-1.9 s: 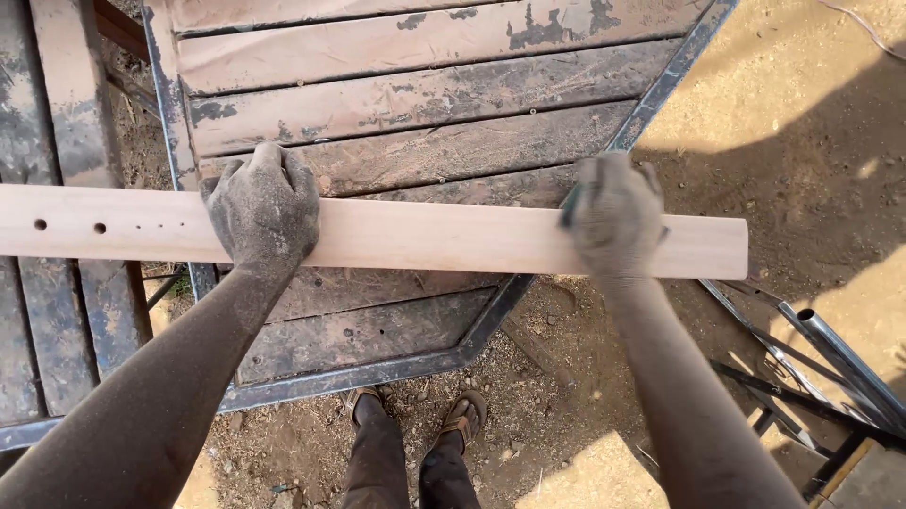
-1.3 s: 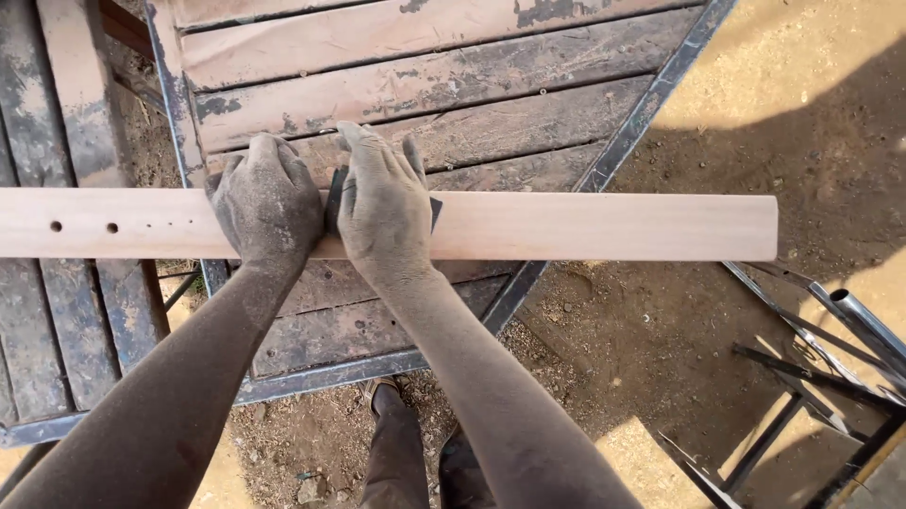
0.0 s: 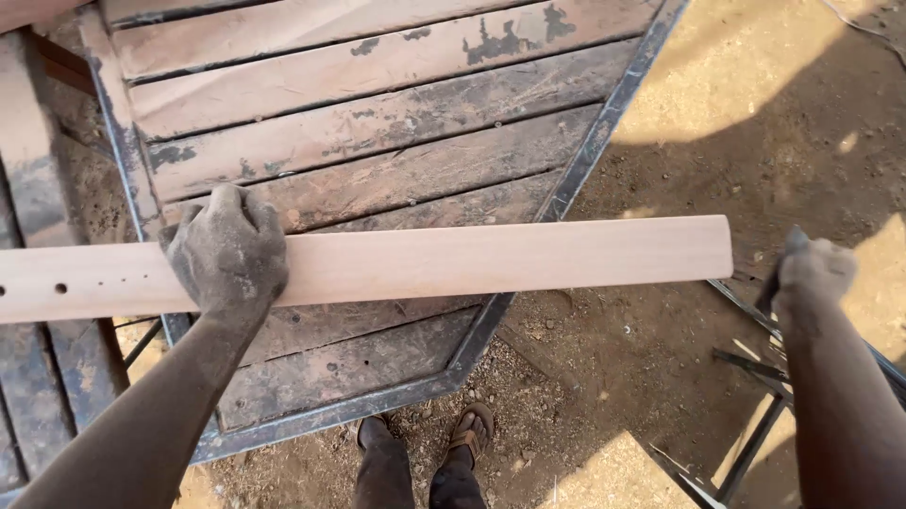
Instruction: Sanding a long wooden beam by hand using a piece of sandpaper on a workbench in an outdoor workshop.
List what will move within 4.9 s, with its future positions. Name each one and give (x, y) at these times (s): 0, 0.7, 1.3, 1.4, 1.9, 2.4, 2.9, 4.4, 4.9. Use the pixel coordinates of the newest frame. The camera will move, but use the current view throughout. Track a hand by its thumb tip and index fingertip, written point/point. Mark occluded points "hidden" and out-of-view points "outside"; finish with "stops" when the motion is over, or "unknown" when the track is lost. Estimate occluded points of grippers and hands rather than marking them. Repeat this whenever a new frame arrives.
long pale wooden beam: (309, 269) (337, 261) (327, 263) (321, 263) (326, 262) (327, 261) (329, 258) (336, 238) (345, 236)
dark folded sandpaper: (781, 269) (746, 301) (724, 248) (702, 252) (399, 269) (501, 280) (598, 271) (613, 205) (573, 178)
left hand: (251, 197)/(257, 222) (250, 198)/(245, 220) (250, 193)/(250, 217) (249, 194)/(252, 219) (253, 193)/(254, 220) (250, 189)/(252, 225) (248, 187)/(251, 223) (245, 189)/(238, 224) (238, 197)/(237, 223)
right hand: (792, 227)/(811, 250) (789, 244)/(774, 254) (693, 228)/(712, 233) (682, 243)/(705, 227) (388, 328)/(380, 261) (494, 318)/(494, 259) (567, 312)/(592, 252) (589, 178)/(621, 166) (560, 181)/(577, 118)

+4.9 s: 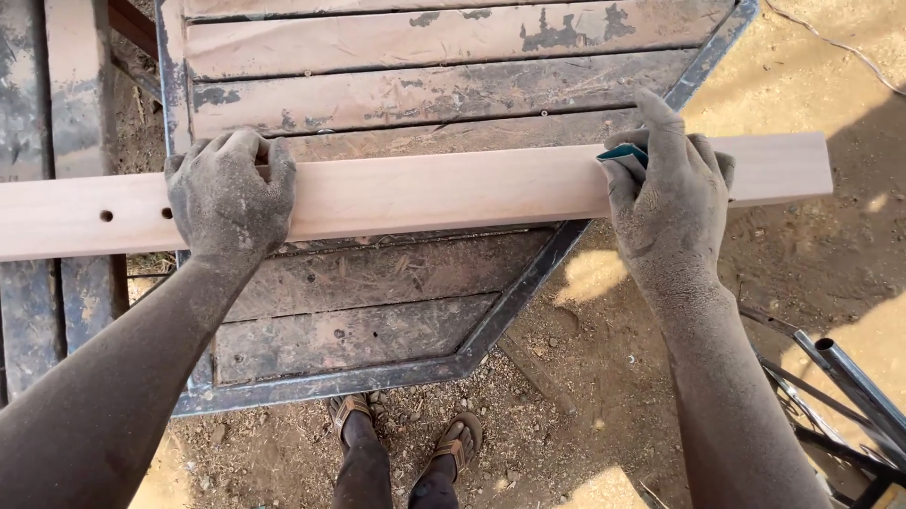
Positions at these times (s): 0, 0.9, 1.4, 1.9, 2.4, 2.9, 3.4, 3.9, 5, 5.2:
long pale wooden beam: (382, 195) (385, 198) (353, 201) (347, 200) stops
dark folded sandpaper: (627, 161) (472, 200) (448, 198) (522, 206) (571, 200) (559, 196) (575, 197) (567, 192) (581, 190) (580, 186)
right hand: (612, 165)/(642, 97) (418, 245)/(413, 213) (389, 236)/(390, 197) (473, 238)/(475, 202) (526, 211)/(529, 184) (510, 209)/(521, 177) (530, 204)/(532, 181) (521, 195)/(515, 186) (543, 196)/(534, 189) (547, 200)/(531, 187)

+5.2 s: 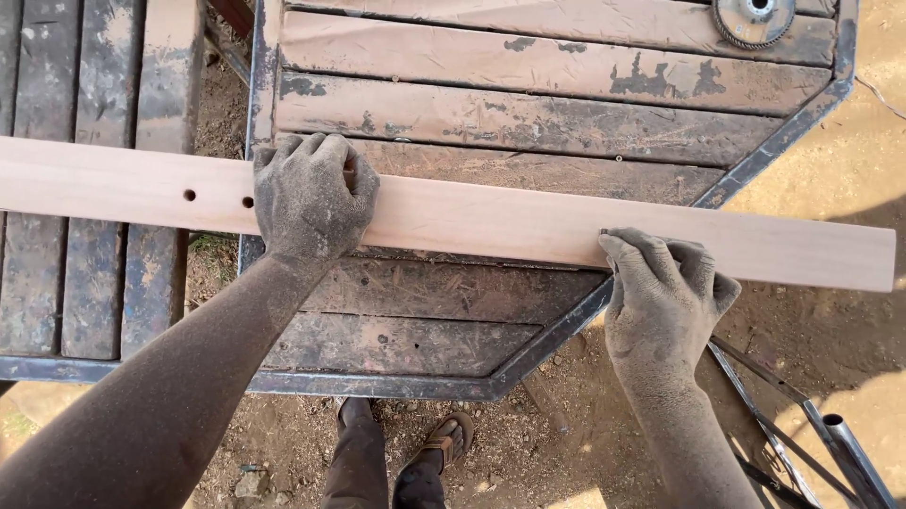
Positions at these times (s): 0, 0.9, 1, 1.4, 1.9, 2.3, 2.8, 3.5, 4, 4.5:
long pale wooden beam: (418, 215) (422, 216) (425, 214) (422, 219) (413, 214) (353, 208) (396, 216) (395, 211) (437, 211) (476, 192)
dark folded sandpaper: (658, 254) (752, 238) (896, 258) (454, 212) (812, 275) (389, 229) (410, 260) (350, 257) (412, 232) (420, 227)
left hand: (358, 162)/(348, 170) (358, 165)/(352, 169) (357, 160)/(352, 167) (358, 167)/(350, 172) (356, 156)/(346, 169) (318, 137)/(327, 156) (47, 104)/(56, 138) (32, 101)/(51, 139) outside (15, 173)/(65, 169)
right hand: (620, 259)/(608, 244) (712, 249)/(710, 217) (845, 246)/(853, 222) (385, 252)/(385, 218) (757, 269)/(776, 235) (321, 268)/(329, 239) (358, 254)/(372, 219) (294, 264)/(301, 225) (358, 256)/(370, 209) (376, 227)/(398, 195)

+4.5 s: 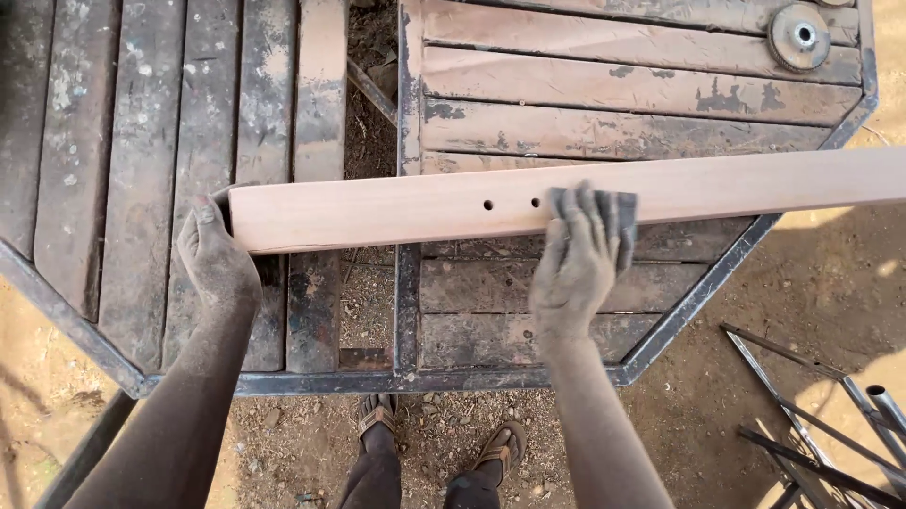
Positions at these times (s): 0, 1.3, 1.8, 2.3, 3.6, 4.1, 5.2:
long pale wooden beam: (609, 192) (590, 188) (555, 192) (534, 179) (600, 192) (650, 188) (664, 188)
dark folded sandpaper: (593, 222) (391, 244) (437, 226) (584, 179) (424, 216) (894, 179) outside
left hand: (201, 197)/(236, 192) (239, 239)/(233, 196) (244, 233)/(233, 192) (227, 225)/(222, 186) (213, 158)/(212, 165) (658, 140)/(615, 157) (664, 142)/(634, 163)
right hand: (556, 224)/(562, 197) (339, 275)/(350, 239) (381, 239)/(401, 205) (554, 176)/(560, 157) (390, 254)/(384, 217) (858, 181)/(859, 162) outside

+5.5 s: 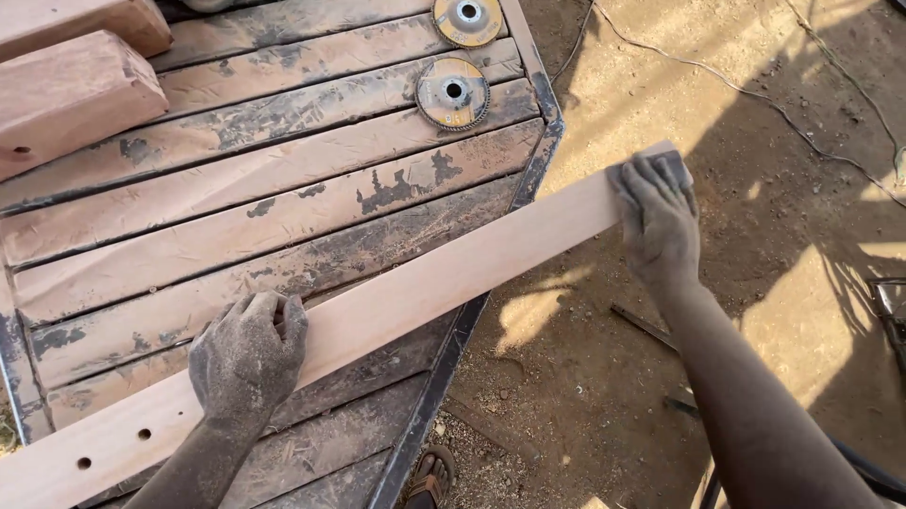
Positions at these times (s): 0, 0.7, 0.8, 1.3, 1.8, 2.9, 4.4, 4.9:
long pale wooden beam: (333, 334) (334, 331) (331, 327) (331, 335) (331, 340) (334, 338) (316, 339) (291, 355)
dark folded sandpaper: (653, 177) (682, 177) (633, 197) (668, 186) (681, 161) (685, 191) (438, 258) outside
left hand: (291, 302)/(286, 323) (296, 302)/(284, 319) (292, 301)/(281, 318) (288, 299)/(285, 316) (288, 304)/(282, 317) (290, 301)/(285, 317) (289, 303)/(277, 324) outside
right hand: (623, 192)/(628, 164) (646, 168)/(656, 146) (594, 202)/(606, 174) (639, 196)/(646, 165) (650, 192)/(677, 143) (651, 219)/(666, 164) (452, 312)/(427, 282) outside

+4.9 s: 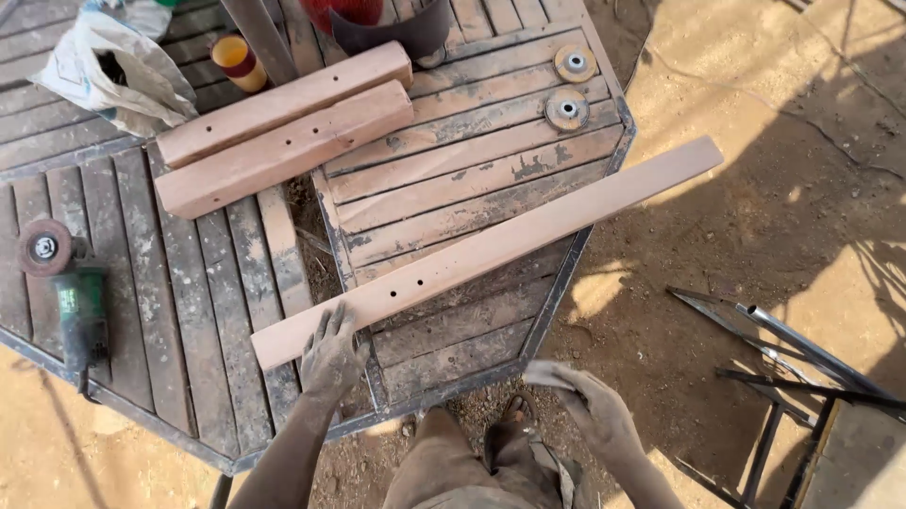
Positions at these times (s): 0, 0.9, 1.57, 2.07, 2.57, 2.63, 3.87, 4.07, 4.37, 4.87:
long pale wooden beam: (488, 252) (485, 261) (485, 261) (486, 255) (487, 261) (489, 259) outside outside outside outside
dark folded sandpaper: (549, 375) (632, 432) (647, 465) (660, 491) (652, 467) (649, 459) (629, 330) (625, 304) (640, 174) outside
left hand: (367, 347)/(349, 308) (365, 381)/(364, 380) (318, 411)/(320, 413) (378, 337)/(361, 304) (477, 285)/(472, 227) (486, 283)/(476, 228) (525, 165)/(457, 117) (492, 135)/(388, 79) unknown
right hand: (561, 393)/(555, 369) (643, 434)/(635, 442) (668, 462)/(661, 456) (683, 485)/(666, 489) (673, 453)/(664, 456) (668, 444)/(658, 448) unknown

